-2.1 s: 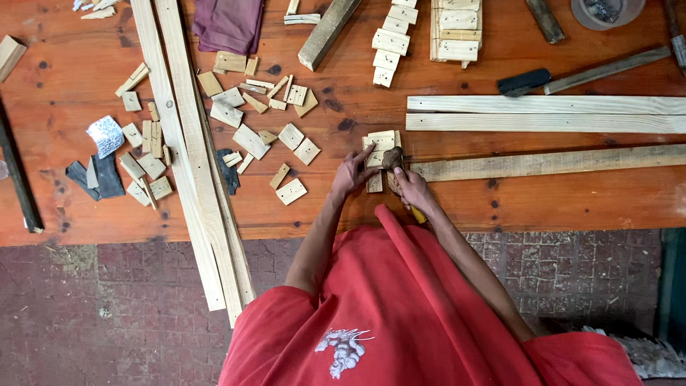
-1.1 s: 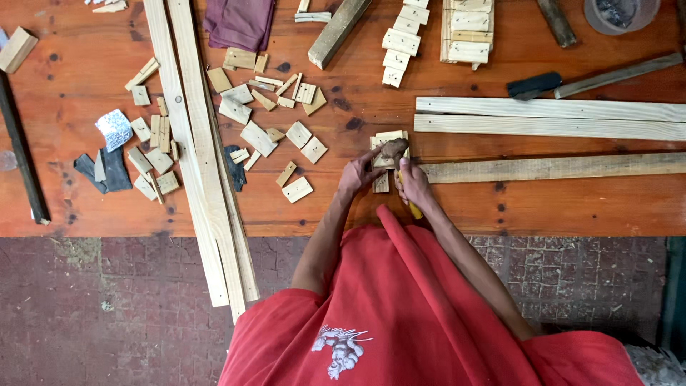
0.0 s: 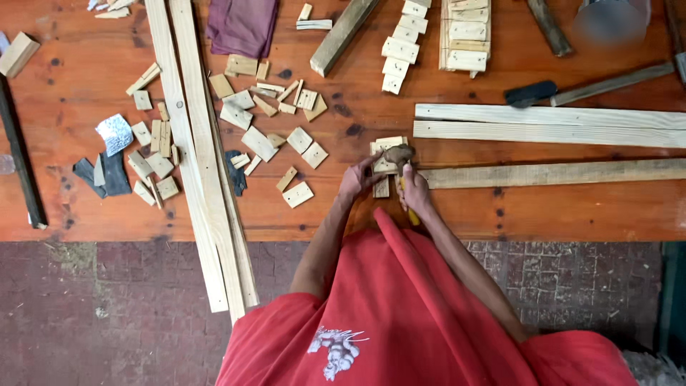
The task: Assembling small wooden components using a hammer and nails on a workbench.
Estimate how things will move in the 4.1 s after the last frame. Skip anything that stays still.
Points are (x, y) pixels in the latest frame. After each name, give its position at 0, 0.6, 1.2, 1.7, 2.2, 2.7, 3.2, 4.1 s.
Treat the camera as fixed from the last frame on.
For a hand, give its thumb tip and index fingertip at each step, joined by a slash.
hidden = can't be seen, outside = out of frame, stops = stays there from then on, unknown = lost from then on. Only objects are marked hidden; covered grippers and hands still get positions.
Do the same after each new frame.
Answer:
ball-peen hammer with yellow handle: (404, 180) (401, 181) (404, 177) (397, 181) (415, 183) (420, 180) (449, 167) (469, 158)
left hand: (385, 175)/(381, 153) (384, 173)/(380, 151) (382, 174)/(379, 156) (382, 176)/(380, 155) (384, 174)/(382, 152) (382, 159)/(375, 151) (375, 158)/(375, 152) (429, 162)/(430, 160)
right hand: (406, 165)/(399, 184) (400, 165)/(397, 187) (399, 167)/(397, 183) (398, 169)/(396, 186) (415, 171)/(410, 189) (418, 172)/(416, 185) (439, 170)/(447, 167) (464, 157)/(474, 155)

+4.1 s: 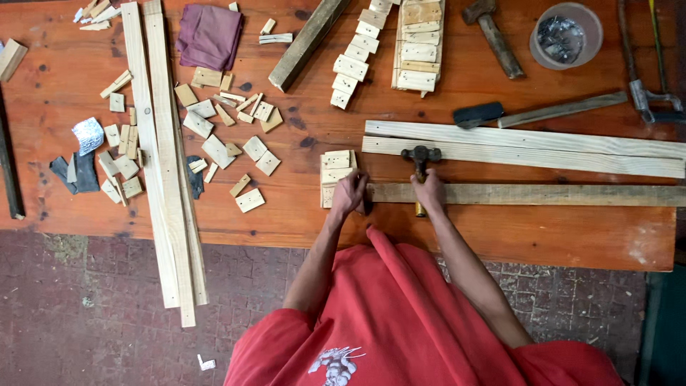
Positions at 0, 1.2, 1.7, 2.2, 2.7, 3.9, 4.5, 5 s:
left hand: (365, 178)/(367, 176) (392, 194)/(395, 193) (428, 182)/(428, 179) (507, 151)/(504, 150) (559, 90)/(555, 92) (549, 86)/(544, 89) stops
right hand: (412, 175)/(424, 173) (409, 195)/(416, 187) (439, 185)/(447, 180) (520, 154)/(526, 151) (587, 73)/(590, 69) (553, 66)/(557, 62) (544, 68)/(546, 66) (550, 58)/(551, 60)

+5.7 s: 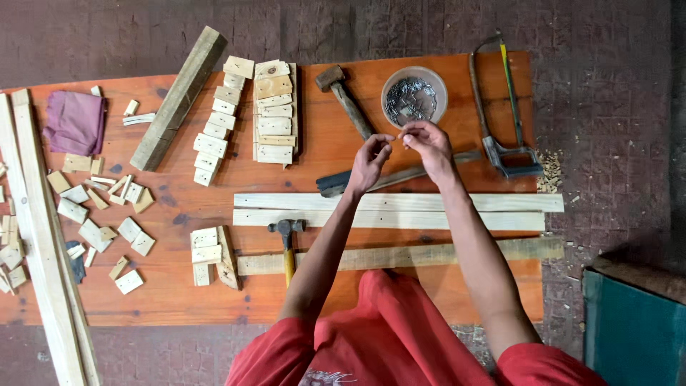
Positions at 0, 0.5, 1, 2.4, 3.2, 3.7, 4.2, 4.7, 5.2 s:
small metal nail: (401, 135) (374, 179) (308, 230) (247, 251) (184, 266) hidden hidden hidden hidden
left hand: (387, 146)/(392, 141) (362, 183)/(370, 178) (298, 238)/(302, 230) (242, 254)/(245, 248) (184, 268)/(184, 263) (187, 267)/(188, 263) (191, 268)/(192, 264) (198, 260)/(198, 257) (196, 261)/(197, 259)
right hand: (404, 138)/(406, 128) (378, 182)/(383, 162) (312, 230)/(316, 214) (251, 246)/(252, 240) (233, 257)/(230, 256) (214, 278)/(232, 266) (219, 278)/(235, 261) (216, 283)/(232, 267) (212, 285)/(228, 271)

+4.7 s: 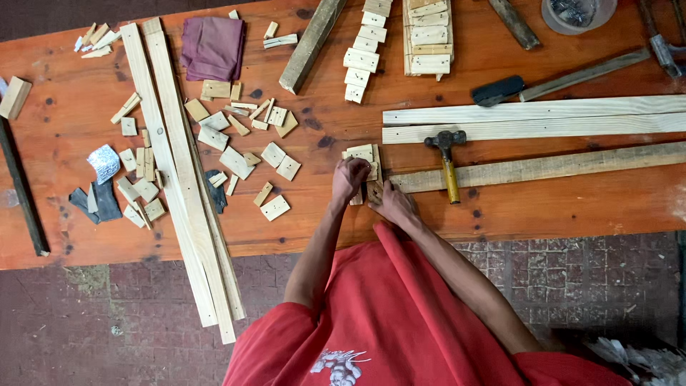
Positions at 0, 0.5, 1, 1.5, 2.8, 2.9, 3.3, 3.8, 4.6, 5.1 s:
ball-peen hammer with yellow handle: (448, 164) (448, 164) (448, 164) (448, 164) (448, 164) (449, 161) (447, 161) (453, 160) (404, 182) (395, 185)
right hand: (371, 204)/(384, 189) (370, 204)/(383, 191) (371, 205)/(384, 190) (370, 202)/(384, 189) (415, 166)/(419, 160) (435, 162)/(443, 157) (435, 164)/(450, 155) (445, 160)/(453, 156) (397, 170)/(397, 185) (385, 171)/(389, 191)

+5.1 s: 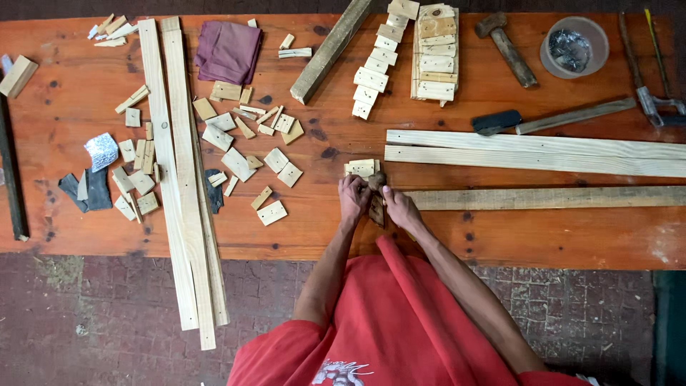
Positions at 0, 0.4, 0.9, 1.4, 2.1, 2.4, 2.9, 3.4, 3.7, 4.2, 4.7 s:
left hand: (371, 188)/(367, 187) (371, 188)/(368, 187) (374, 191)/(371, 185) (373, 191)/(370, 187) (373, 190)/(370, 186) (372, 192)/(367, 179) (365, 195)/(361, 171) stops

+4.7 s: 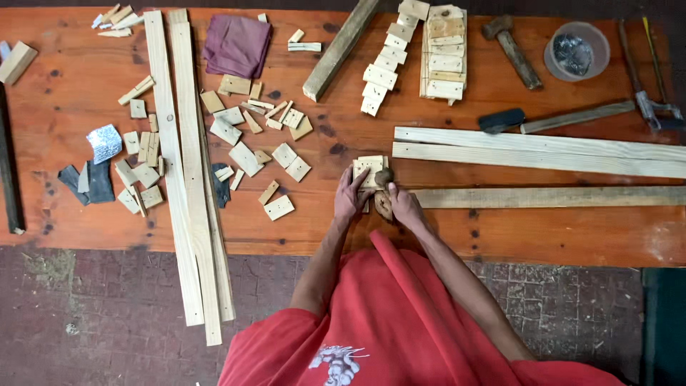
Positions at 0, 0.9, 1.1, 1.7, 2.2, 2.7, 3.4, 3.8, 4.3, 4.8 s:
ball-peen hammer with yellow handle: (397, 197) (438, 182) (447, 181) (452, 181) stops
small rectangular wooden block with holes: (279, 208) (279, 208) (279, 208) (279, 208) (279, 208) (279, 208) (279, 208) (279, 209) (288, 205) (356, 203)
left hand: (375, 191)/(369, 168) (382, 191)/(383, 183) (381, 185)/(379, 183) (379, 185)/(375, 182) (379, 189)/(379, 184) (379, 188)/(378, 185) (311, 201)/(312, 197) (269, 208)/(269, 203) (271, 213)/(273, 202) (341, 218)/(342, 196)
right hand: (391, 182)/(392, 197) (427, 185)/(434, 183) (437, 183)/(445, 181) (442, 182)/(453, 178) (433, 181)/(442, 176) (401, 192)/(405, 186) (329, 200)/(332, 195) (286, 215)/(286, 198) (291, 216)/(284, 195) (360, 214)/(363, 193)

